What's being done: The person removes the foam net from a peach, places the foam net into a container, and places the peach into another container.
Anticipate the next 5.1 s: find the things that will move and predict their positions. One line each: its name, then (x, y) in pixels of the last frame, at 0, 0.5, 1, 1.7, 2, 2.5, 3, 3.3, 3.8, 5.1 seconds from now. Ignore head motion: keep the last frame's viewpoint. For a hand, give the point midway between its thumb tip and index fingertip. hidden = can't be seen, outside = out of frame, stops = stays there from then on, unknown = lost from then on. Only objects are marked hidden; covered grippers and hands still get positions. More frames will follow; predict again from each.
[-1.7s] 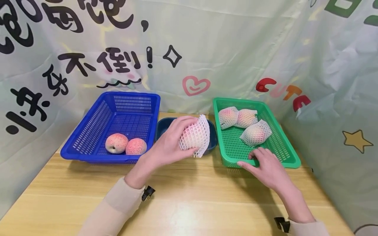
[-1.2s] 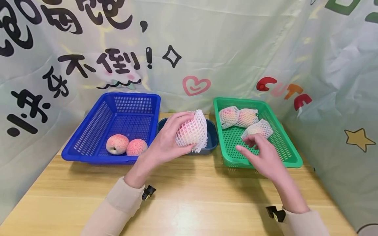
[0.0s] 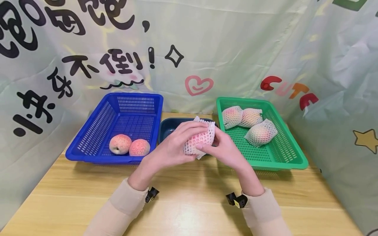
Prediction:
pink and yellow peach: (197, 139) (200, 138) (210, 124) (208, 123) (205, 123) (200, 128) (198, 129) (198, 129) (196, 129) (185, 126)
white foam net: (199, 138) (202, 138) (213, 124) (210, 123) (207, 124) (201, 130) (198, 130) (199, 130) (202, 127) (213, 122)
left hand: (206, 145) (207, 140) (196, 129) (198, 130) (199, 130) (201, 135) (198, 135) (196, 135) (197, 134) (190, 127)
right hand: (201, 135) (205, 133) (223, 121) (221, 120) (218, 121) (209, 125) (207, 126) (209, 125) (212, 123) (224, 118)

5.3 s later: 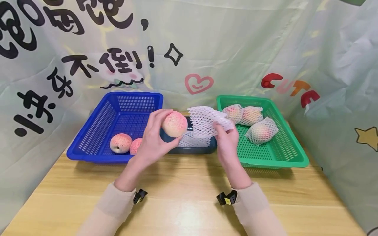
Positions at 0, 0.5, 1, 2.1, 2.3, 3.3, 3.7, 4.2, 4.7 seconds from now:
pink and yellow peach: (175, 124) (141, 119) (117, 120) (117, 125) stops
white foam net: (209, 121) (199, 126) (196, 130) (193, 132) (193, 133) (197, 136) stops
left hand: (180, 125) (144, 120) (119, 118) (118, 124) (118, 125) (121, 121) (120, 121) (120, 114) (120, 120)
right hand: (219, 120) (209, 125) (209, 126) (197, 134) (197, 135) (195, 137) (196, 135) (199, 130) (214, 126)

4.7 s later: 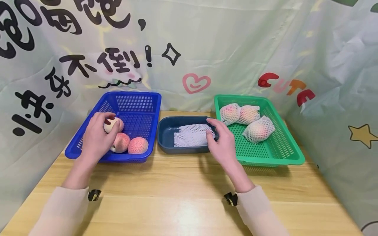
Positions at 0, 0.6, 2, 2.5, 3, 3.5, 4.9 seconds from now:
pink and yellow peach: (230, 113) (230, 113) (230, 113) (230, 113) (228, 115) (229, 114) (237, 101)
white foam net: (230, 114) (230, 114) (230, 114) (230, 114) (228, 116) (228, 115) (235, 101)
left hand: (119, 119) (128, 148) (135, 152) (135, 153) (135, 153) (135, 153) (134, 156)
right hand: (211, 125) (237, 125) (235, 100) (230, 105) (229, 114) (230, 113) (238, 97)

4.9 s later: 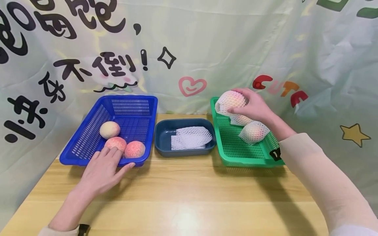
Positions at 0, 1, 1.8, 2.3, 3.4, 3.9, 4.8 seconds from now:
pink and yellow peach: (233, 104) (200, 143) (187, 170) (188, 172) stops
white foam net: (230, 104) (198, 144) (185, 171) (186, 174) (189, 175) stops
right hand: (233, 99) (199, 143) (187, 171) (188, 174) (205, 156) (235, 154) (248, 162)

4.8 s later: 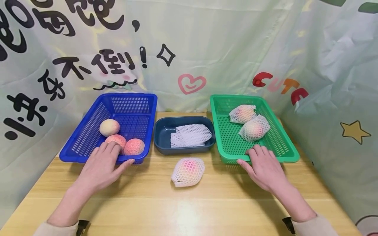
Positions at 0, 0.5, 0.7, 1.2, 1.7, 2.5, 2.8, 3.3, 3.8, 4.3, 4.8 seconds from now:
pink and yellow peach: (189, 171) (189, 171) (189, 171) (189, 171) (189, 171) (190, 171) (191, 168) (189, 143) (184, 123) (185, 124) (189, 128)
white foam net: (188, 172) (188, 172) (188, 172) (188, 172) (188, 172) (191, 172) (191, 168) (191, 143) (186, 121) (186, 123) (191, 127)
left hand: (129, 157) (147, 146) (159, 149) (189, 157) (199, 166) (196, 171) (197, 166) (196, 143) (193, 122) (193, 124) (197, 129)
right hand: (247, 159) (247, 159) (247, 159) (247, 160) (247, 160) (246, 159) (246, 160) (246, 159) (246, 159) (243, 130) (213, 117)

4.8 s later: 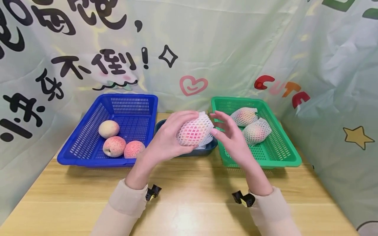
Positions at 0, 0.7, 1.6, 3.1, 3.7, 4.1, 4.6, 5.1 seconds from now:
pink and yellow peach: (193, 132) (196, 134) (216, 118) (202, 127) (197, 130) (195, 128) (193, 127) (189, 126)
white foam net: (196, 130) (198, 133) (216, 118) (201, 125) (197, 129) (197, 126) (200, 125) (206, 125)
left hand: (201, 132) (204, 136) (195, 124) (196, 129) (199, 131) (198, 129) stops
right hand: (217, 120) (202, 127) (224, 114) (208, 120) (202, 124) (205, 121) (211, 123) (217, 120)

